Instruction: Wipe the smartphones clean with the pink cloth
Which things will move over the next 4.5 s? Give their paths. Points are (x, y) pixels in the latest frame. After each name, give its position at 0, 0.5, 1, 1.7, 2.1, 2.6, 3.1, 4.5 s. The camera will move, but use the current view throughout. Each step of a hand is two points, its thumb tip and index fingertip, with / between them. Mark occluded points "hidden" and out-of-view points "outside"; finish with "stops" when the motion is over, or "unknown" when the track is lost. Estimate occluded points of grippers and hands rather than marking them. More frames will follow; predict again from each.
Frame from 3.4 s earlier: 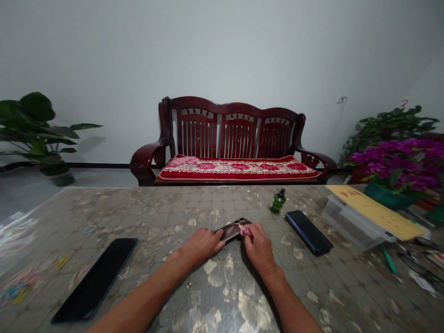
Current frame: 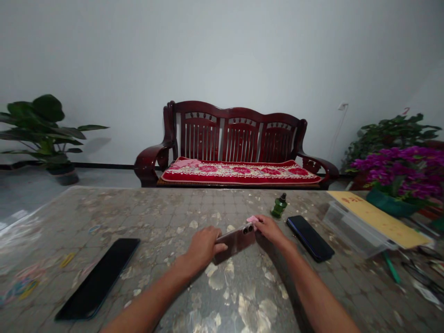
smartphone with pinkish-silver back: (233, 243) (235, 260) (290, 225) (306, 231) (308, 233) (308, 233) (314, 235) (314, 235)
smartphone with iridescent blue back: (102, 277) (102, 277) (102, 277) (102, 277) (102, 277) (102, 277) (102, 277) (135, 268)
left hand: (222, 248)/(219, 244) (224, 260)/(221, 264) (223, 240)/(227, 224) (212, 246)/(219, 229) (210, 246)/(218, 230) (211, 247)/(219, 231) (211, 240)/(216, 224) (141, 243)/(131, 246)
right hand: (253, 221)/(250, 221) (245, 287)/(230, 239) (284, 238)/(289, 215) (299, 234)/(312, 220) (299, 238)/(311, 221) (299, 238)/(311, 220) (275, 229)/(271, 215) (252, 221)/(249, 220)

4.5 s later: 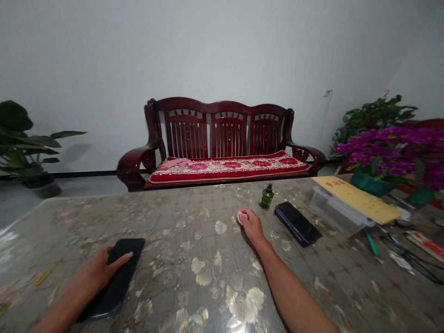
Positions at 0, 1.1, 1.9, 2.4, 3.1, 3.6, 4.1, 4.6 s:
pink cloth: (241, 216) (235, 221) (235, 221) (235, 221) (235, 221) (231, 220) (207, 235) (212, 234)
smartphone with iridescent blue back: (114, 277) (171, 265) (171, 265) (172, 266) (176, 262) (176, 263) (181, 267) (184, 269)
left hand: (125, 250)/(115, 254) (178, 241)/(177, 235) (178, 241)/(177, 235) (178, 241)/(177, 234) (181, 240)/(180, 231) (176, 250)/(181, 232) (179, 264)/(187, 245) (189, 285)/(190, 253)
right hand: (240, 214)/(237, 214) (286, 214)/(294, 203) (293, 214)/(297, 200) (282, 218)/(290, 205) (281, 215)/(291, 201) (232, 223)/(229, 221) (206, 235)/(206, 233) (211, 231)/(210, 230)

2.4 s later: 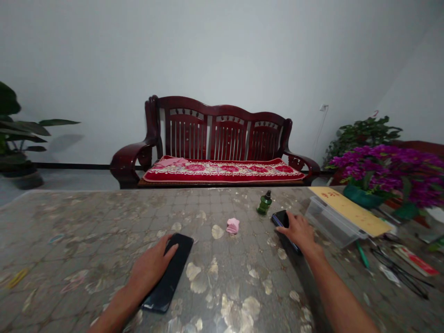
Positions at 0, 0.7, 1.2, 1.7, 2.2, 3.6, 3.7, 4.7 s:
pink cloth: (233, 226) (233, 226) (229, 225) (205, 240) (210, 239) (226, 230) (222, 234) (211, 239)
smartphone with iridescent blue back: (169, 271) (174, 266) (176, 266) (183, 268) (184, 268) (203, 253) (201, 253) (195, 254)
left hand: (173, 244)/(172, 237) (177, 243)/(175, 233) (170, 253)/(176, 234) (172, 269)/(182, 249) (183, 292)/(185, 258) (186, 276)/(198, 263) (186, 275)/(199, 263) (186, 272)/(186, 245)
right hand: (279, 226)/(287, 213) (278, 222)/(288, 209) (229, 228)/(227, 225) (203, 239)/(203, 237) (209, 236)/(208, 234) (223, 228)/(224, 227) (220, 233)/(219, 236) (212, 236)/(209, 240)

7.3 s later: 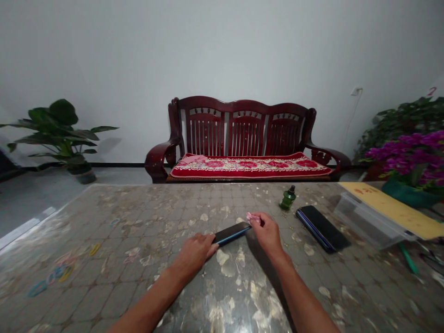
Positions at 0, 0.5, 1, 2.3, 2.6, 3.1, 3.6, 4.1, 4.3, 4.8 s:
pink cloth: (253, 218) (245, 216) (238, 207) (228, 241) (244, 228) (238, 228) (238, 224) (235, 223) (216, 236) (224, 231)
smartphone with iridescent blue back: (230, 234) (220, 222) (218, 227) (226, 240) stops
left hand: (213, 245)/(214, 241) (206, 227)/(209, 227) (204, 233)/(210, 226) (214, 261)/(217, 242) (213, 261)/(214, 235) stops
right hand: (251, 218)/(249, 216) (242, 215)/(241, 214) (236, 206)/(236, 206) (232, 239)/(228, 243) (247, 226)/(243, 229) (241, 228)/(238, 230) (240, 225)/(237, 227) (236, 224)/(233, 227) (223, 236)/(218, 239) (228, 231)/(224, 234)

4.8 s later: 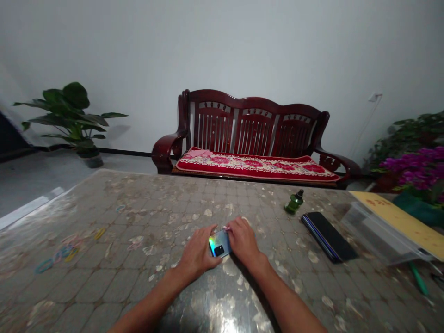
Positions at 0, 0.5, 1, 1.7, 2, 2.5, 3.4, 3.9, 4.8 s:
pink cloth: (228, 228) (246, 226) (245, 236) (236, 232) (238, 229) (244, 226) (251, 221) (221, 231) (231, 239)
left hand: (215, 257)/(218, 228) (215, 257)/(218, 228) (215, 256)/(220, 233) (219, 244)/(221, 245) (219, 241)/(222, 241) (218, 243)/(222, 241) (214, 258)/(221, 235) (215, 258)/(219, 234) (217, 257)/(220, 236)
right hand: (231, 229)/(227, 231) (250, 226)/(246, 228) (248, 235)/(243, 238) (240, 233)/(234, 233) (241, 231)/(237, 232) (248, 228)/(243, 229) (250, 221)/(248, 222) (226, 231)/(221, 235) (237, 238)/(231, 241)

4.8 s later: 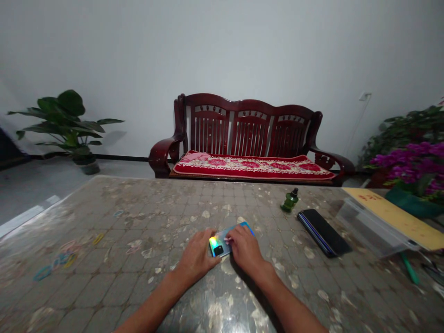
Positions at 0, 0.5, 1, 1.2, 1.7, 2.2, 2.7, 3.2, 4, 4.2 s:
pink cloth: (228, 239) (229, 223) (234, 227) (242, 224) (245, 235) (244, 233) (252, 224) (235, 223) (242, 220) (237, 222)
smartphone with iridescent blue back: (231, 240) (229, 237) (231, 238) (233, 237) (233, 237) (232, 237) (233, 232) (230, 229) (230, 230) (227, 237)
left hand: (215, 257)/(217, 237) (236, 268)/(235, 245) (225, 253)/(227, 231) (225, 250)/(226, 230) (224, 250)/(227, 231) (224, 252)/(226, 232) (227, 238)/(226, 236) (226, 235)/(224, 235) (227, 242)/(230, 220) (227, 246)/(231, 222)
right hand: (234, 238)/(228, 241) (233, 225)/(227, 224) (239, 227)/(234, 229) (245, 226)/(241, 228) (252, 236)/(246, 238) (248, 233)/(243, 234) (256, 224)/(251, 225) (240, 226)/(235, 225) (242, 220)/(241, 217) (241, 220)/(236, 220)

